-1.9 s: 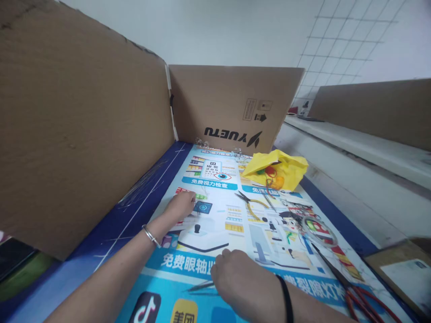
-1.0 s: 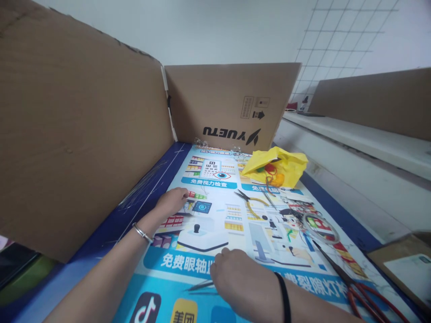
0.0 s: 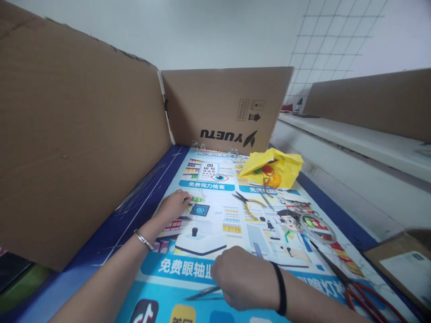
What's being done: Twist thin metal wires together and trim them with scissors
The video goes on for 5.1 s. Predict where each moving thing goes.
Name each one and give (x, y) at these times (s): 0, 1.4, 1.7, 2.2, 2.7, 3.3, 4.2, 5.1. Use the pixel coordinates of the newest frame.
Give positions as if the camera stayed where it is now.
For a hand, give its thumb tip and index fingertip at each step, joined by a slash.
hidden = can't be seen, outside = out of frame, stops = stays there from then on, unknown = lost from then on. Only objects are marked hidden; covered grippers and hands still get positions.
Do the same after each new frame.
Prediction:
thin metal wire: hidden (212, 212) (213, 213) (218, 226) (219, 220) (219, 217) stops
left hand: (190, 199)/(190, 202) (206, 210)/(209, 213) (207, 213)/(211, 216) (212, 228)/(215, 236) (211, 225)/(212, 231) (210, 222)/(212, 225) (214, 215)/(215, 215) (218, 216)/(215, 217)
right hand: (228, 289)/(226, 288) (218, 266)/(218, 266) (218, 269)/(219, 268) (220, 229)/(220, 232) (225, 226)/(223, 228) (225, 223)/(223, 223) (221, 217)/(222, 216) (219, 216)/(222, 216)

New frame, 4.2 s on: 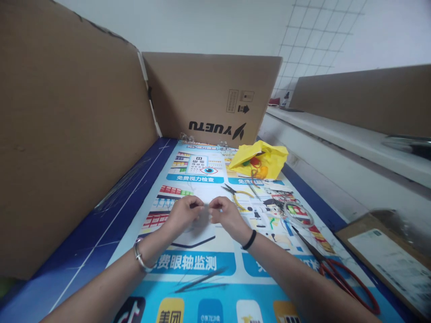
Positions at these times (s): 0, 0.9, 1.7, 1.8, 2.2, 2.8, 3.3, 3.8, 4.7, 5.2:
thin metal wire: (207, 206) (207, 208) (171, 192) (170, 192) (171, 192) hidden hidden hidden hidden hidden
thin metal wire: hidden hidden hidden hidden hidden hidden (199, 203) (204, 217) (207, 210) (206, 208)
left hand: (203, 208)/(203, 208) (207, 209)/(204, 210) (160, 195)/(163, 196) (159, 195)/(162, 195) (159, 195)/(162, 196) (163, 186)/(164, 188) (193, 204)/(193, 210) (192, 219)/(196, 227) (195, 214)/(199, 218) (198, 209)/(203, 213)
right hand: (209, 210)/(211, 208) (207, 209)/(211, 209) (203, 221)/(201, 222) (203, 226)/(200, 227) (211, 247)/(208, 249) (208, 253)/(208, 259) (213, 241)/(211, 241) (212, 221)/(210, 223) (214, 213)/(212, 218) (214, 211)/(210, 213)

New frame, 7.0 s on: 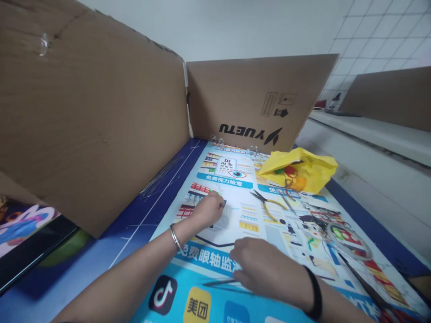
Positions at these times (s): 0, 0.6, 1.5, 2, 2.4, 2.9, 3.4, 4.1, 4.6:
thin metal wire: hidden hidden (236, 231) (239, 221) (240, 220) (240, 218) (238, 217) (238, 211) (237, 211)
left hand: (217, 207)/(223, 211) (217, 206)/(222, 206) (230, 226)/(236, 235) (232, 225)/(230, 230) (229, 220)/(229, 225) (234, 222)/(233, 227) (232, 222)/(232, 225) (230, 211)/(234, 210) (235, 214)/(235, 212)
right hand: (239, 269)/(240, 268) (237, 281)/(233, 287) (246, 247)/(245, 256) (245, 227)/(244, 232) (249, 226)/(248, 231) (248, 223)/(245, 227) (245, 222)/(241, 226) (239, 211)/(240, 212) (239, 211)/(241, 213)

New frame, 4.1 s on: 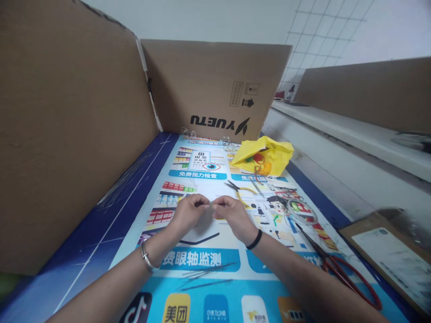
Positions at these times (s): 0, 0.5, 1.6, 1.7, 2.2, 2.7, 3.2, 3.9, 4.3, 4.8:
thin metal wire: (211, 205) (211, 205) (178, 190) hidden hidden hidden hidden hidden hidden hidden
thin metal wire: hidden hidden hidden hidden (208, 223) (214, 222) (215, 213) (211, 204) stops
left hand: (205, 206)/(208, 205) (209, 208)/(209, 207) (170, 194)/(174, 196) (173, 197)/(177, 199) (200, 221)/(206, 228) (208, 225)/(205, 231) (207, 220)/(210, 223) (206, 208)/(209, 208) (209, 208)/(210, 206) (211, 209)/(210, 208)
right hand: (213, 206)/(214, 206) (213, 205)/(215, 206) (214, 270)/(209, 277) (217, 271)/(212, 277) (223, 235)/(222, 243) (222, 226)/(219, 233) (224, 217)/(222, 220) (214, 207)/(214, 206) stops

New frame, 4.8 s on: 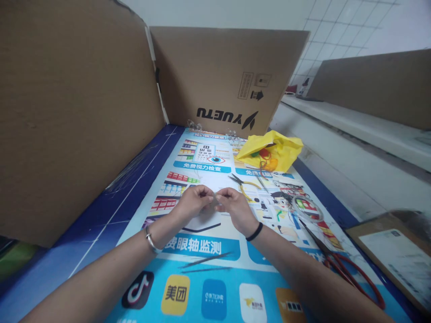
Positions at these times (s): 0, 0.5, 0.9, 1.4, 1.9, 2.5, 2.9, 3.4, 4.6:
thin metal wire: (215, 196) (184, 176) hidden hidden hidden hidden hidden hidden hidden
thin metal wire: hidden hidden hidden (189, 196) (216, 216) (217, 206) (216, 205) (216, 198) (213, 196)
left hand: (214, 199)/(212, 198) (178, 178)/(183, 179) (171, 184)/(176, 186) (185, 192)/(186, 197) (208, 220)/(203, 229) (206, 209)/(207, 213) (206, 209)/(208, 213) (207, 200)/(210, 203) (213, 196)/(212, 196)
right hand: (216, 195)/(218, 196) (219, 233)/(218, 233) (221, 254)/(215, 264) (226, 237)/(226, 244) (231, 223)/(228, 228) (224, 210)/(224, 215) (224, 208)/(222, 213) (224, 202)/(218, 202) (216, 196)/(219, 196)

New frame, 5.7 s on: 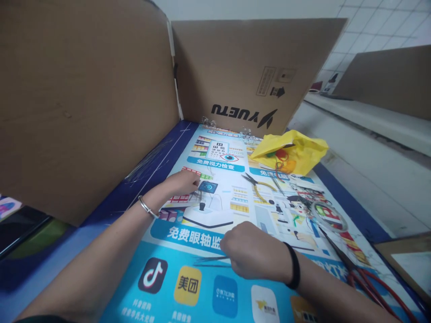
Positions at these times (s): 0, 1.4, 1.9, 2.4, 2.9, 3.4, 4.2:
thin metal wire: hidden (229, 225) (230, 224) (230, 201) (233, 198) (231, 198) (229, 196)
left hand: (195, 187)/(194, 192) (221, 225)/(229, 232) (227, 227)/(228, 232) (219, 204)/(219, 209) (221, 200)/(221, 205) (222, 200)/(220, 205) (220, 197)/(223, 202)
right hand: (238, 255)/(238, 259) (244, 236)/(243, 240) (245, 235)/(244, 240) unknown

